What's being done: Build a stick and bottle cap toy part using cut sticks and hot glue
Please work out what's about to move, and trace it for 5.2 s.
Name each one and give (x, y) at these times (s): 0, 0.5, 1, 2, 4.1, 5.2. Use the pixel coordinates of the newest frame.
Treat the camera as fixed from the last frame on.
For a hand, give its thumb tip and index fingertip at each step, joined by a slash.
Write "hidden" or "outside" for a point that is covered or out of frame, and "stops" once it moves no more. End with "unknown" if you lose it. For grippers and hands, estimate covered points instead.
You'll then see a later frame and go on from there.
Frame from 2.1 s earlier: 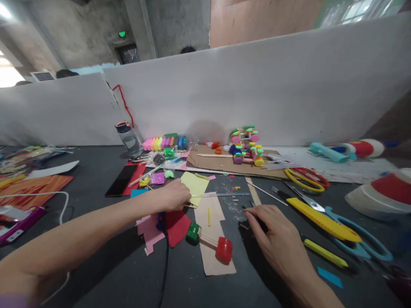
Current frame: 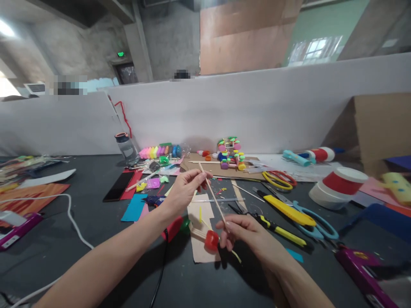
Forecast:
long wooden stick: (213, 195) (172, 169) (161, 200) (155, 230) (173, 215) (180, 183)
black and yellow snips: (263, 222) (263, 222) (263, 222) (263, 222) (263, 222) (266, 230)
stick axle with green and red bottle caps: (199, 234) (199, 234) (198, 233) (195, 234) (186, 233) (186, 233)
left hand: (210, 173)/(214, 180) (169, 160)/(174, 163) (153, 199)/(158, 201) (181, 236)/(179, 234) (191, 224)/(198, 230) (178, 208)/(180, 221)
right hand: (222, 220)/(215, 231) (233, 205)/(230, 206) (206, 246)/(207, 237) (207, 239)/(205, 231) unknown

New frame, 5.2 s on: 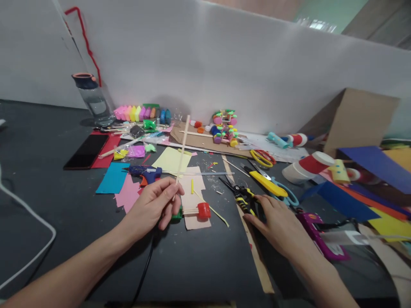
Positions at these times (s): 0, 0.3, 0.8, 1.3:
long wooden stick: (182, 154) (187, 162) (177, 149) (165, 157)
black and yellow snips: (247, 199) (246, 199) (252, 205) (235, 199)
left hand: (180, 182)/(181, 196) (186, 189)/(188, 195) (179, 180)/(180, 186) (182, 188)/(183, 188)
right hand: (246, 211)/(251, 198) (247, 210)/(249, 192) (258, 216)/(256, 198) (242, 208)/(240, 190)

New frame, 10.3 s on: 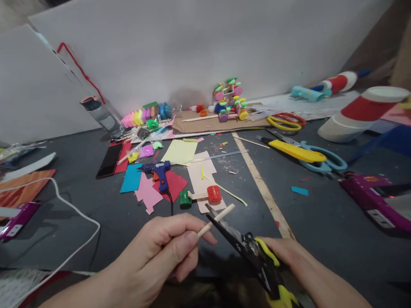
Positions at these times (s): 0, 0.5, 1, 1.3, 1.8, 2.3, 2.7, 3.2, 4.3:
long wooden stick: (202, 232) (200, 230) (206, 233) (208, 241) (210, 235) (211, 237) (212, 237) (213, 237) (219, 243)
left hand: (199, 228)/(215, 251) (202, 227)/(211, 247) (206, 233)/(219, 259) (207, 240)/(220, 274) (208, 233)/(206, 260) (217, 237)/(212, 252) (216, 239)/(213, 260) (218, 238)/(214, 257) (216, 240)/(217, 264)

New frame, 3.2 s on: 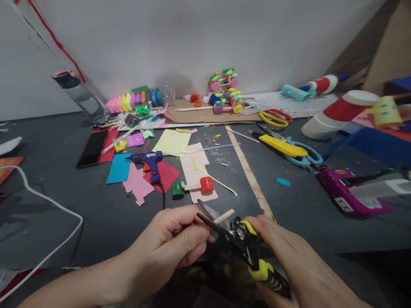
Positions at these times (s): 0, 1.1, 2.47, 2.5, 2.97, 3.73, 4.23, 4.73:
long wooden stick: (211, 225) (216, 230) (177, 221) (177, 221) (200, 221) (189, 211) (172, 185) (150, 166)
black and yellow snips: (247, 245) (249, 245) (263, 181) (263, 181) (263, 181) (261, 184) (247, 187) (212, 178)
short wooden stick piece: hidden hidden hidden hidden (225, 188) (221, 196) (193, 181) (167, 161)
left hand: (217, 226)/(211, 244) (214, 228)/(214, 250) (196, 216)/(200, 228) (197, 217)/(201, 228) (219, 220)/(219, 229) (221, 193)/(220, 196) (192, 176)/(192, 183) (173, 157)/(170, 161)
right hand: (266, 262)/(245, 226) (264, 258)/(241, 226) (229, 218)/(221, 227) (230, 218)/(222, 228) (236, 197)/(228, 204) (261, 192)/(267, 175) (251, 195)/(240, 169) (216, 183)/(202, 164)

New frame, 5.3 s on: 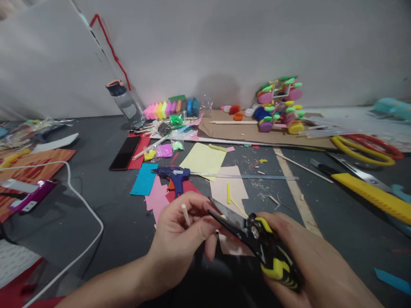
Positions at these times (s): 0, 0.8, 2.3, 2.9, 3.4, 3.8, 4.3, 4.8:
long wooden stick: (186, 216) (189, 220) (189, 219) (189, 216) (189, 215) (191, 219) (194, 228) (208, 253)
black and yellow snips: (261, 243) (265, 246) (266, 248) (265, 246) (271, 247) (271, 249) (288, 212) (296, 204)
short wooden stick piece: (218, 219) (228, 230) (225, 227) (222, 223) (223, 221) (223, 227) (223, 222) (246, 252)
left hand: (223, 214)/(214, 218) (226, 221)/(222, 228) (227, 221)/(222, 231) (226, 219)/(219, 224) (223, 215)/(223, 221) (228, 218)/(220, 235) (224, 217)/(223, 229) (256, 254)/(250, 261)
right hand: (266, 251)/(251, 226) (274, 257)/(258, 232) (274, 260)/(262, 243) (265, 259)/(261, 249) (267, 254)/(260, 236) (275, 261)/(264, 245) (277, 220)/(280, 207) (288, 212)/(293, 200)

